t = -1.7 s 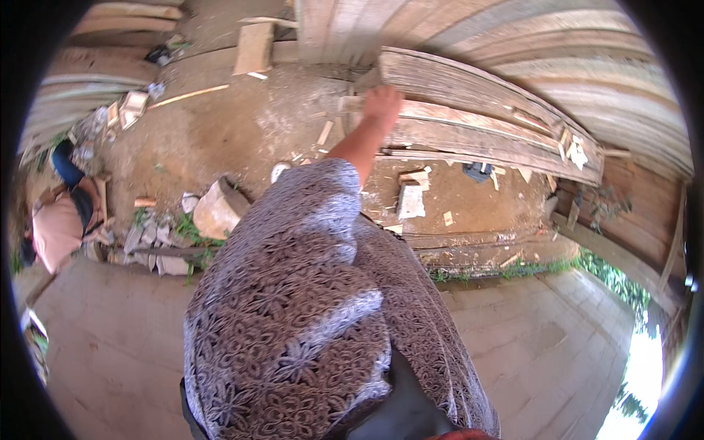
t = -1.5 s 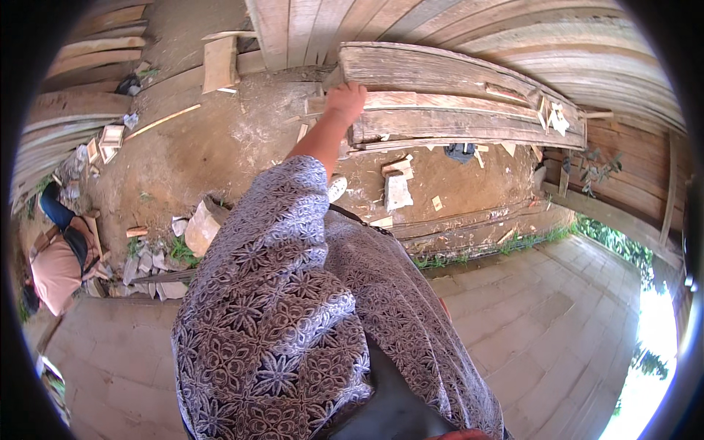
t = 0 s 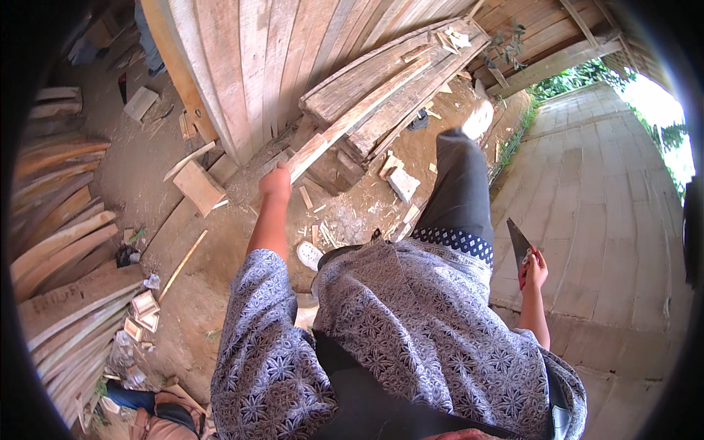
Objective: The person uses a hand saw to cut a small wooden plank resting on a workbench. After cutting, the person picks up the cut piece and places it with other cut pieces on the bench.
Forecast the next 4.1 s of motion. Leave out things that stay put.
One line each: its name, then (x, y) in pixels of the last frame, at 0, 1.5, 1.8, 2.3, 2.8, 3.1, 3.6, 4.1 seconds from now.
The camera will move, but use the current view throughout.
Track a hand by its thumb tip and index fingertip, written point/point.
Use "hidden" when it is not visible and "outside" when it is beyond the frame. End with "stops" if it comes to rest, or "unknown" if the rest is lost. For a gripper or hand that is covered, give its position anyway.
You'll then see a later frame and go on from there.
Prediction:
hand saw with red handle: (521, 245) (350, 132) (351, 132) (353, 138) (374, 146) (330, 125) (332, 132) (336, 132)
long narrow wooden plank: (357, 113) (339, 129) (334, 131) (339, 135) (338, 139) (343, 133) (348, 134) (373, 113)
left hand: (281, 179)/(278, 170) (281, 194)/(272, 177) (282, 192)/(271, 177) (287, 198)/(276, 183) stops
right hand: (530, 253)/(534, 246) (373, 146)/(367, 133) (373, 147)/(367, 133) (381, 148)/(376, 138) (419, 165)/(411, 148) (345, 128)/(341, 123) (353, 149)/(350, 139) (357, 145)/(353, 134)

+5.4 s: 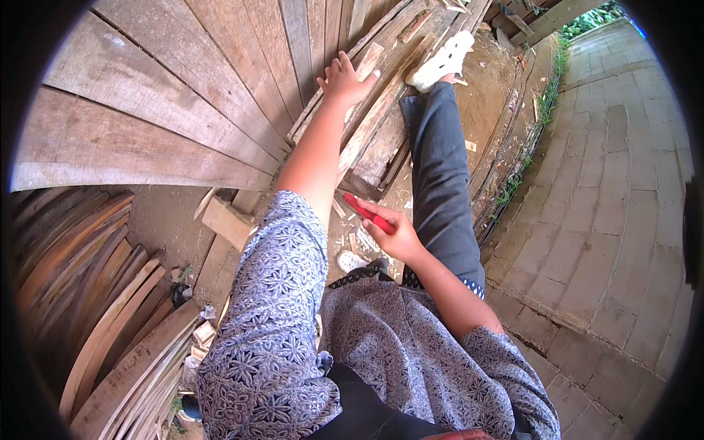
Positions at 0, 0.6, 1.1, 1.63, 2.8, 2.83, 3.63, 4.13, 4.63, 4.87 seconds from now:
hand saw with red handle: (352, 202) (340, 195) (338, 201) (339, 210) (334, 206) (334, 207) (339, 211) (324, 204) (347, 226) (328, 202)
long narrow wooden plank: (385, 101) (366, 135) (369, 121) (360, 126) (357, 149) (357, 149) (354, 149) (352, 154) (359, 155) (358, 153)
short cut piece of wood: (363, 68) (350, 104) stops
left hand: (376, 76)/(338, 51) (306, 248)/(291, 244) (307, 245)/(303, 237) (309, 248)/(302, 238) (301, 252)/(292, 244) stops
right hand: (364, 224)/(357, 202) (370, 209)/(365, 194) (360, 212)/(357, 193) (361, 223)/(354, 204) (359, 222)/(355, 201) (359, 223)/(354, 202) (367, 228)/(361, 207) (351, 214)/(345, 197) (383, 238)/(374, 216) (346, 198)/(341, 185)

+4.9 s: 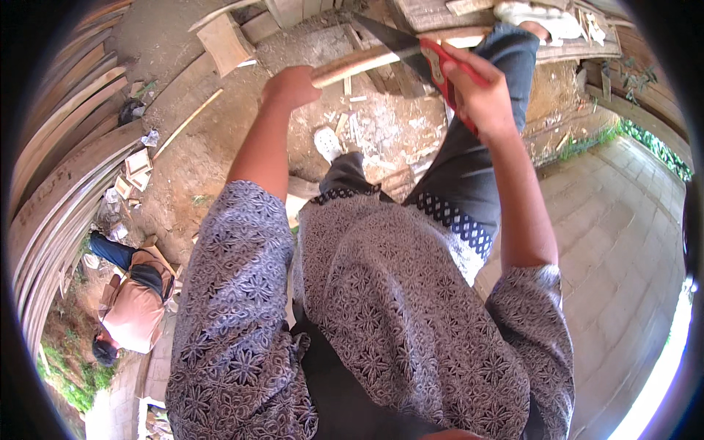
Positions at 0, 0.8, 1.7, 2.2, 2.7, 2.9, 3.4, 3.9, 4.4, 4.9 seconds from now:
hand saw with red handle: (416, 53) (416, 61) (436, 93) (445, 75) (427, 82) (420, 76) (446, 115) (405, 44) (416, 63) (416, 60)
right hand: (444, 62)/(440, 49) (438, 92)/(441, 71) (461, 136)/(464, 111) (487, 103)/(483, 85) (446, 132)/(452, 106) (440, 130)/(447, 102) (477, 186)/(485, 155) (427, 73)/(430, 56) (442, 103)/(448, 79) (441, 99)/(444, 74)

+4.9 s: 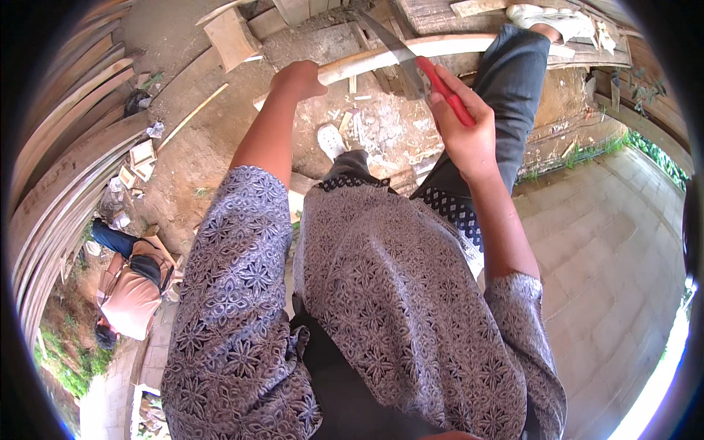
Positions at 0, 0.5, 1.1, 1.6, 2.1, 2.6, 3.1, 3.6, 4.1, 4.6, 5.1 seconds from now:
hand saw with red handle: (411, 63) (441, 103) (410, 64) (412, 64) (410, 57) (452, 122) (403, 49) (439, 112) (408, 54) (404, 49) (445, 112)
left hand: (321, 92)/(314, 79) (322, 93)/(315, 81) (331, 94)/(318, 79) (326, 81)/(321, 67) (326, 79)/(322, 66) (324, 81)/(320, 70) (328, 82)/(324, 71) (327, 85)/(320, 73) (333, 89)/(330, 78) (334, 79)/(327, 69) (328, 77)/(323, 69)
right hand: (436, 103)/(440, 78) (467, 152)/(472, 122) (429, 94)/(434, 72) (428, 95)/(434, 74) (423, 86)/(429, 62) (478, 180)/(485, 150) (416, 79)/(420, 56) (458, 153)/(462, 123) (422, 78)/(426, 59) (417, 75)/(421, 54) (460, 151)/(463, 121)

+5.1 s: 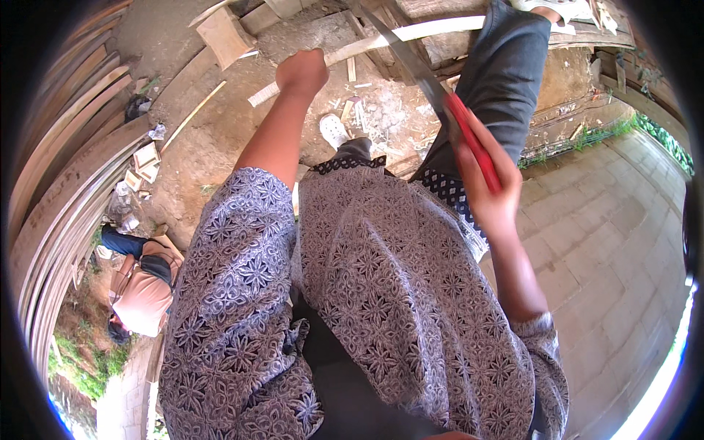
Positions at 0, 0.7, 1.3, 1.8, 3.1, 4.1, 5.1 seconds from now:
hand saw with red handle: (438, 97) (401, 47) (440, 105) (405, 51) (399, 51) (402, 58) (413, 64)
long narrow wooden plank: (407, 33) (420, 30) (409, 37) (416, 35) (422, 38) (414, 39) (424, 34)
left hand: (321, 69)/(316, 61) (332, 84)/(322, 74) (332, 82)/(321, 71) (333, 82)/(323, 70) (342, 86)/(326, 76) (339, 79)/(324, 67) (329, 70)/(319, 58)
right hand: (456, 137)/(458, 105) (422, 69)/(423, 47) (466, 155)/(470, 124) (427, 83)/(430, 59) (418, 83)/(420, 61) (413, 100)/(420, 74) (432, 101)/(439, 75)

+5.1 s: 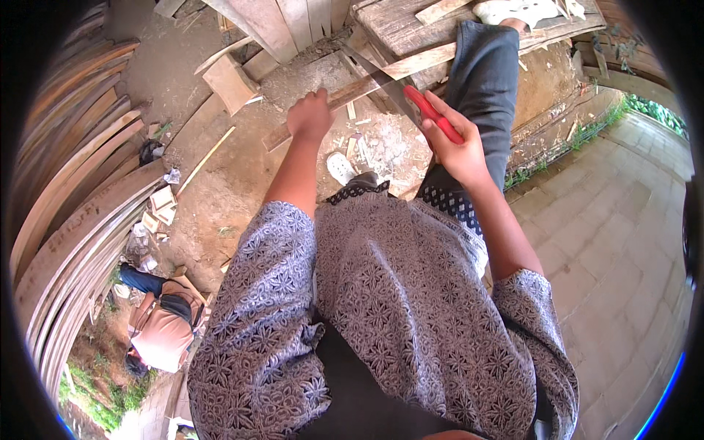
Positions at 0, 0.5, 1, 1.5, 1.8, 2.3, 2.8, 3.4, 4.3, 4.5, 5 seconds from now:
hand saw with red handle: (400, 93) (390, 94) (399, 98) (400, 110) (392, 84) (423, 124) (392, 90) (393, 86) (390, 90) (385, 80) (384, 85)
long narrow wooden plank: (409, 65) (414, 58) (407, 63) (390, 71) (391, 65) (390, 69) (388, 71) (389, 65) (388, 62) (386, 60) (381, 61)
right hand: (421, 124)/(424, 100) (411, 121)/(419, 101) (419, 132)/(422, 109) (418, 152)/(424, 126) (411, 117)/(417, 94) (453, 170)/(453, 140) (414, 122)/(417, 98) (419, 123)/(420, 99) (411, 126)/(412, 102) (405, 113)/(406, 90) (398, 119)/(400, 94)

